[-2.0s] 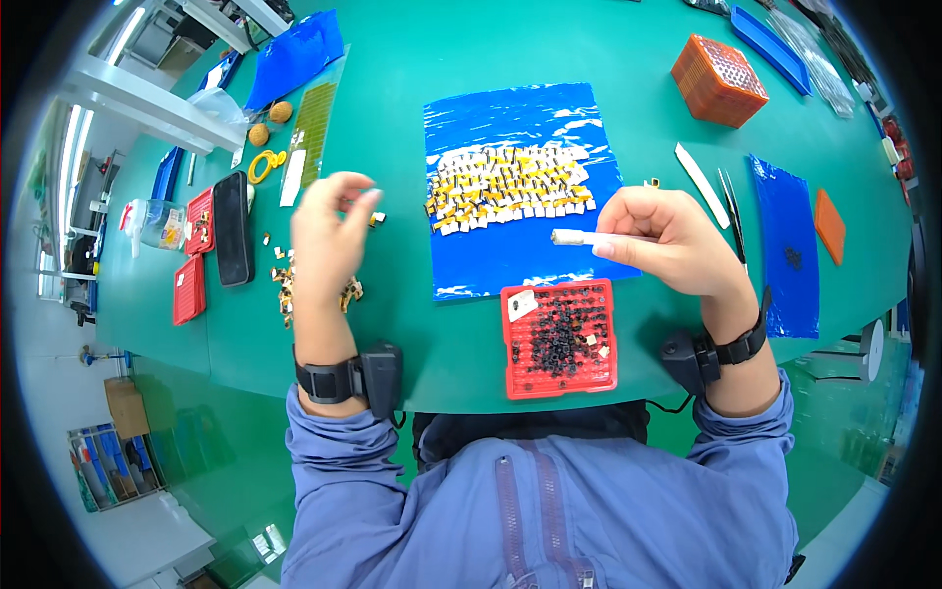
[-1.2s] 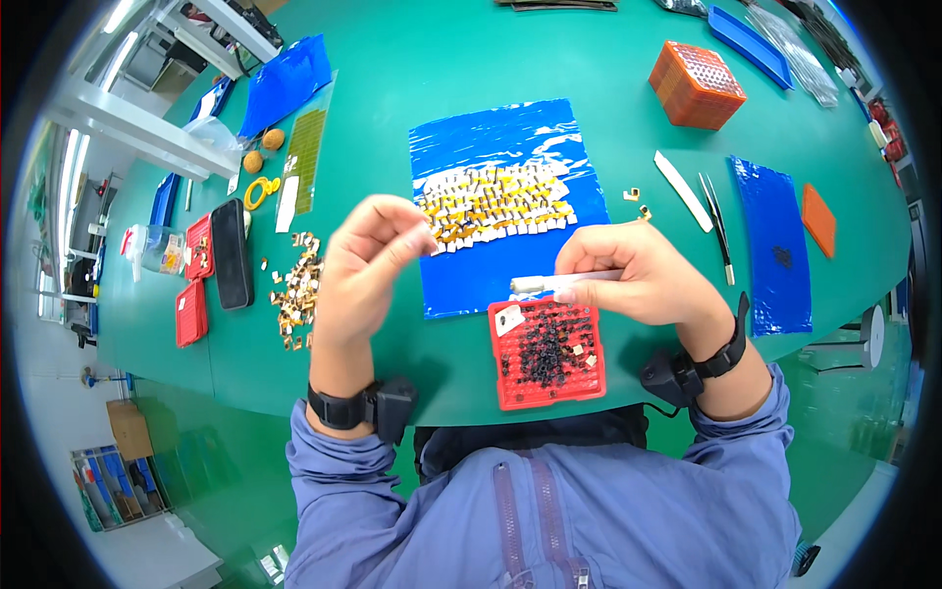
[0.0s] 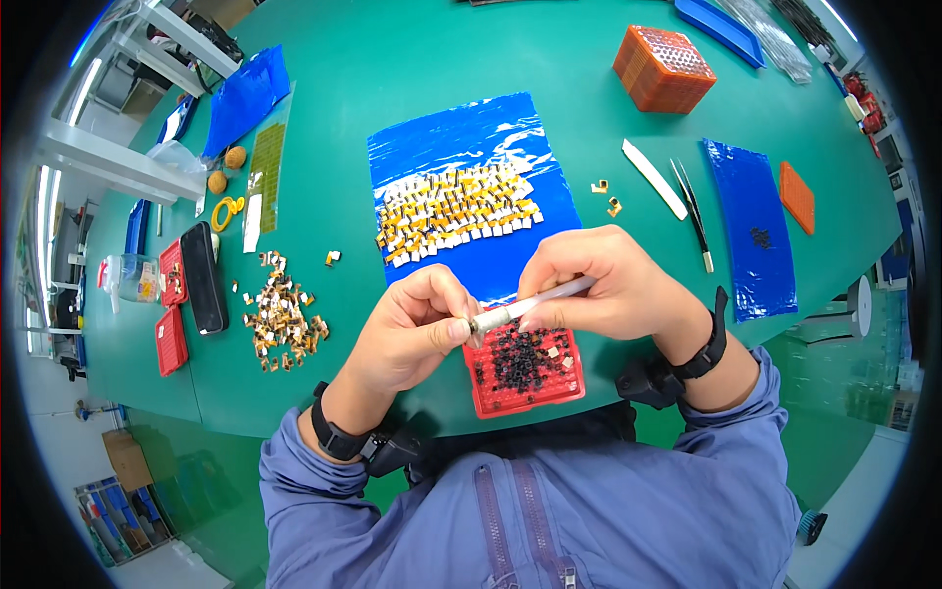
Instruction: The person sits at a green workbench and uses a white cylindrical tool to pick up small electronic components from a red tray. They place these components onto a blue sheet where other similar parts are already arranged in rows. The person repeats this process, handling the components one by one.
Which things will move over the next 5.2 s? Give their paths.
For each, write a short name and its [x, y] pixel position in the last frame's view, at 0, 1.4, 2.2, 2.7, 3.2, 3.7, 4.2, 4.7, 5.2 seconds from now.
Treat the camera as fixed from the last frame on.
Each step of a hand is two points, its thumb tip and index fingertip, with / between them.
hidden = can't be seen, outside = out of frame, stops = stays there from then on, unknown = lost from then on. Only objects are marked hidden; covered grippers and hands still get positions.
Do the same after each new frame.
white cylindrical tool: [530, 305] [529, 333] [553, 306] [545, 296] [558, 177] [553, 161] [544, 163] [542, 175] [544, 193]
small gold flex-cable component: [474, 331] [482, 351] [492, 384] [495, 384] [392, 255] [529, 237] hidden hidden hidden
left hand: [461, 328]/[454, 320] [477, 354]/[461, 342] [488, 388]/[476, 378] [490, 394]/[479, 387] [391, 273]/[389, 260] [525, 244]/[519, 239] [522, 221]/[514, 208] [318, 259]/[305, 248] [311, 284]/[301, 282]
right hand: [523, 310]/[532, 309] [540, 333]/[551, 333] [557, 324]/[560, 304] [548, 311]/[555, 294] [568, 188]/[566, 191] [555, 166]/[560, 179] [551, 170]/[554, 180] [551, 181]/[552, 188] [546, 200]/[550, 204]

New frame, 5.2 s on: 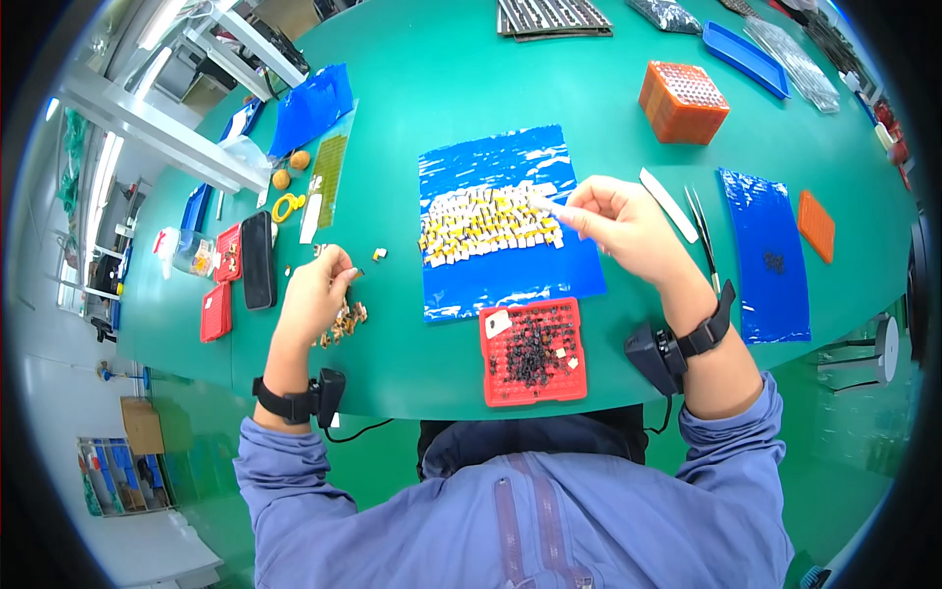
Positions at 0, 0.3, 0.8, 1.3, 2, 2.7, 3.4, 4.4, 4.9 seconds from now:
white cylindrical tool: [561, 211] [541, 257] [538, 287] [537, 281] [536, 281] [541, 282] [551, 284] [543, 297] [544, 303]
small gold flex-cable component: [359, 272] [441, 267] [496, 285] [497, 288] [499, 290] [508, 290] [508, 297] [503, 311] [505, 315]
left hand: [357, 275]/[348, 272] [439, 276]/[432, 266] [485, 276]/[491, 271] [484, 276]/[483, 274] [483, 282]/[479, 279] [495, 275]/[497, 276] [490, 286]/[491, 288] [489, 299]/[485, 295] [494, 306]/[488, 304]
right hand: [561, 216]/[567, 221] [540, 268]/[543, 265] [542, 276]/[546, 298] [543, 280]/[539, 286] [543, 289]/[540, 279] [548, 290]/[550, 300] [546, 286]/[546, 285] [554, 305]/[562, 294] [555, 309]/[559, 307]

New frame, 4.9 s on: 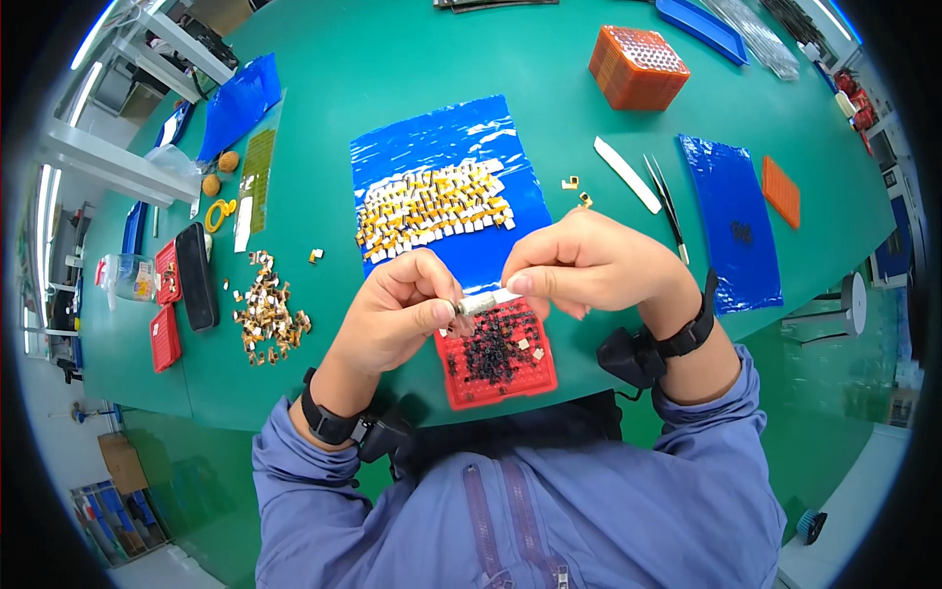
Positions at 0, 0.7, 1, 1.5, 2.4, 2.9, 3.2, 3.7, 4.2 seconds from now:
white cylindrical tool: [502, 296] [510, 224] [507, 217] [514, 179] [519, 167] [522, 178] [525, 180] [514, 194] [493, 277]
small gold flex-cable component: [459, 314] [484, 322] [486, 335] [499, 298] hidden hidden hidden hidden hidden
small gold flex-cable component: hidden hidden hidden hidden hidden hidden hidden [286, 262] [443, 289]
left hand: [446, 305]/[439, 302] [473, 329]/[471, 322] [471, 354]/[472, 342] [486, 298]/[489, 287] [495, 222]/[483, 201] [273, 279]/[266, 272] [287, 279]/[281, 280] [292, 264]/[288, 262] [421, 288]/[439, 271]
right hand: [515, 302]/[519, 298] [520, 233]/[526, 229] [519, 226]/[525, 223] [521, 187]/[528, 191] [528, 178]/[536, 178] [528, 185]/[538, 191] [530, 187]/[540, 193] [521, 205]/[528, 206] [504, 268]/[503, 279]

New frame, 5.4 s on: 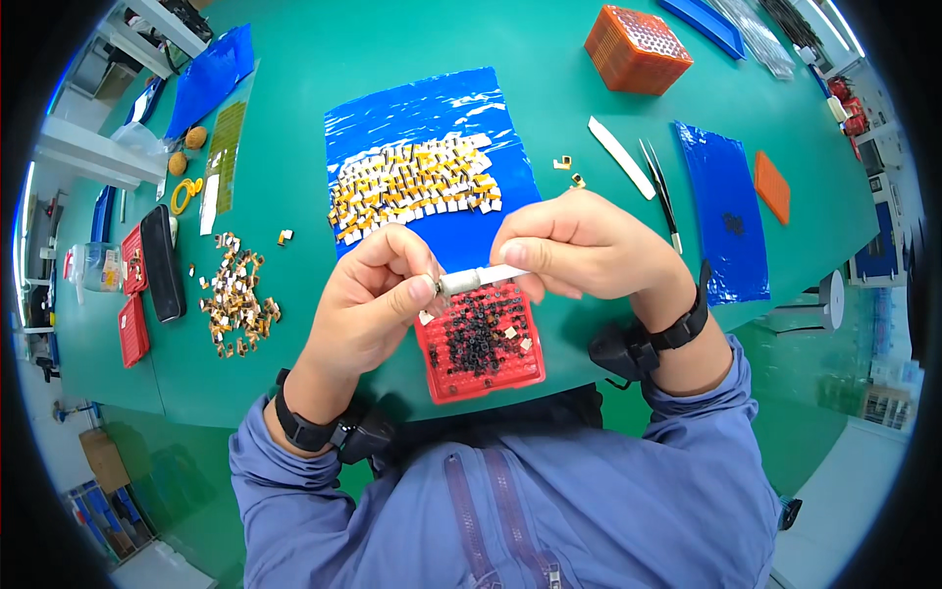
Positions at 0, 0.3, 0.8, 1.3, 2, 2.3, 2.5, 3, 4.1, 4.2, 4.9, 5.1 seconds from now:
white cylindrical tool: [490, 274] [494, 277] [500, 296] [506, 255] [497, 208] [494, 205] [492, 202] [488, 199] [632, 176] [623, 168] [612, 436] [604, 452]
white-handled blade knife: [621, 156] [621, 156] [621, 156] [621, 156] [621, 156] [621, 156] [621, 156] [621, 156] [621, 156] [621, 156] [532, 382] [530, 400]
small gold flex-cable component: [439, 292] [445, 295] [455, 316] [458, 343] [469, 345] [469, 335] [469, 335] [470, 339] [477, 346] [475, 345] [478, 378] [479, 377]
left hand: [425, 284]/[421, 276] [430, 288]/[425, 280] [446, 317]/[439, 304] [453, 349]/[443, 337] [453, 359]/[452, 352] [458, 352]/[455, 348] [460, 350]/[459, 348] [458, 352]/[464, 351] [457, 341]/[460, 341] [457, 342]/[461, 341] [452, 386]/[467, 390] [453, 387]/[467, 392]
right hand: [501, 287]/[508, 279] [508, 271]/[505, 269] [514, 296]/[527, 289] [511, 265]/[536, 249] [504, 220]/[523, 211] [503, 214]/[520, 207] [505, 212]/[518, 204] [505, 205]/[508, 200] [635, 182]/[637, 171] [629, 176]/[631, 167] [565, 412]/[543, 376] [559, 425]/[542, 395]

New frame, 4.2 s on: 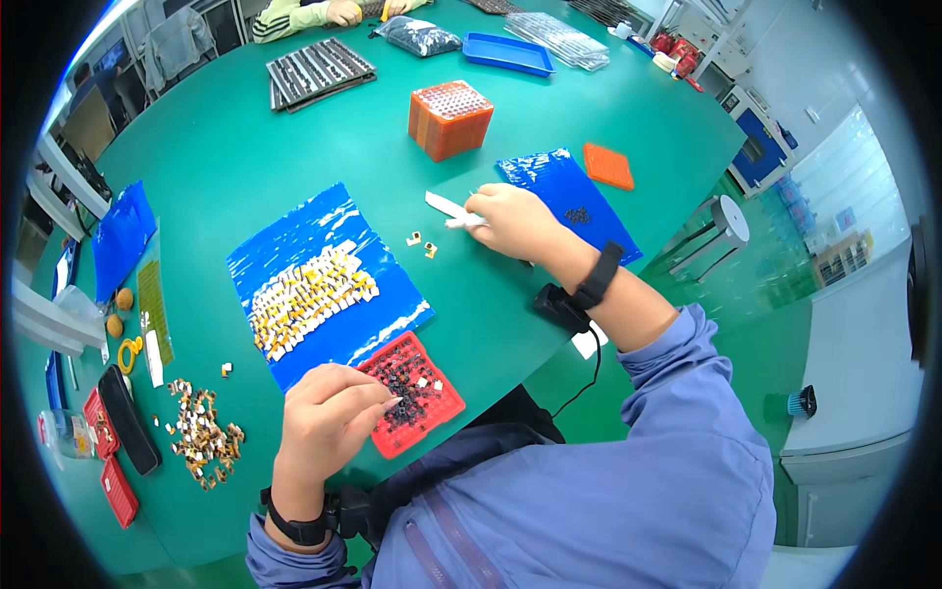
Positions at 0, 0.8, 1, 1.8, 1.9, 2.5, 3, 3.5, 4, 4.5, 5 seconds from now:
white cylindrical tool: [469, 221] [519, 412] [523, 427] [510, 438] [509, 437] [513, 430] [527, 422] [524, 427] [523, 430] [523, 433] [530, 425]
white-handled blade knife: [455, 209] [438, 398] [445, 412] [442, 413] [441, 413] [448, 412] [454, 410] [450, 417] [452, 423] [457, 424] [456, 417]
small gold flex-cable component: [397, 398] [403, 414] [404, 414] [408, 413] [408, 413] [415, 426] [414, 430] [416, 428] [418, 443] [414, 452] [415, 442]
left hand: [384, 401]/[384, 397] [388, 429]/[398, 425] [389, 430]/[399, 427] [395, 427]/[400, 423] [394, 428]/[400, 424] [406, 438]/[405, 430] [405, 441]/[403, 430] [404, 442]/[404, 429] [409, 453]/[407, 438] [413, 455]/[402, 449] [413, 448]/[405, 442]
right hand: [476, 225]/[476, 216] [479, 413]/[441, 389] [482, 426]/[450, 404] [479, 424]/[453, 407] [481, 420]/[455, 406] [490, 407]/[459, 401] [492, 408]/[461, 401] [487, 420]/[459, 407] [493, 418]/[457, 413] [482, 423]/[451, 419] [492, 415]/[462, 408]

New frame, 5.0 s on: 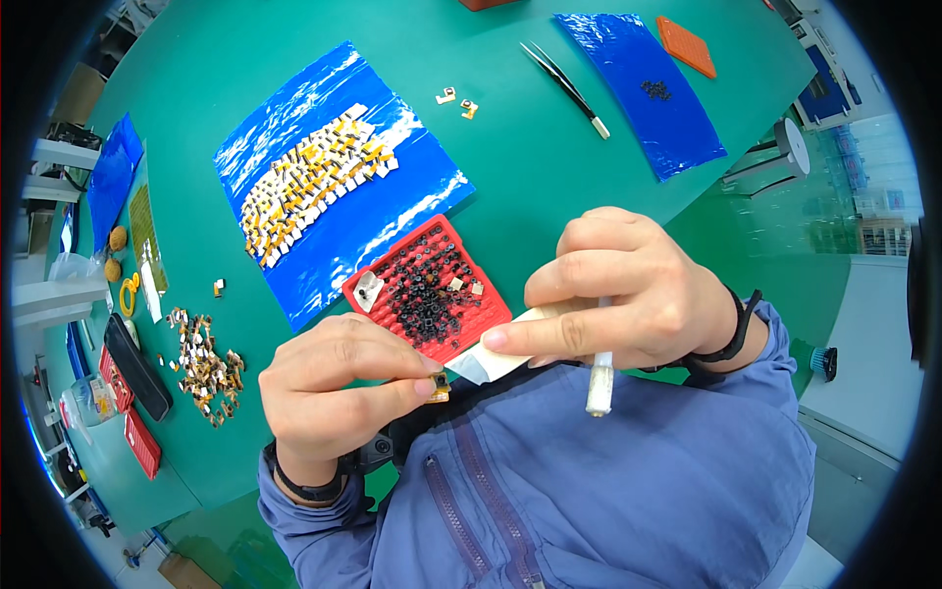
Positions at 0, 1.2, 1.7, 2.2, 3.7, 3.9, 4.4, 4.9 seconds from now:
white cylindrical tool: [602, 368] [592, 362] [584, 365] [568, 379] [566, 370] stops
white-handled blade knife: [500, 353] [494, 345] [493, 334] [480, 347] stops
small gold flex-cable component: [440, 384] [434, 352] [427, 341] [423, 339] [432, 339] [432, 339] [436, 345] [428, 348]
left hand: [437, 391]/[425, 386] [425, 373]/[423, 358] [411, 353]/[413, 356] [415, 351]/[405, 350] [423, 363]/[422, 356] [421, 364]/[422, 354] [429, 373]/[426, 357] [425, 360]/[415, 358]
right hand: [549, 345]/[509, 339] [539, 343]/[505, 327] [517, 362]/[482, 320] [499, 372]/[468, 330] [501, 368]/[469, 327] [502, 371]/[471, 330] [507, 365]/[474, 336] [501, 372]/[474, 340]

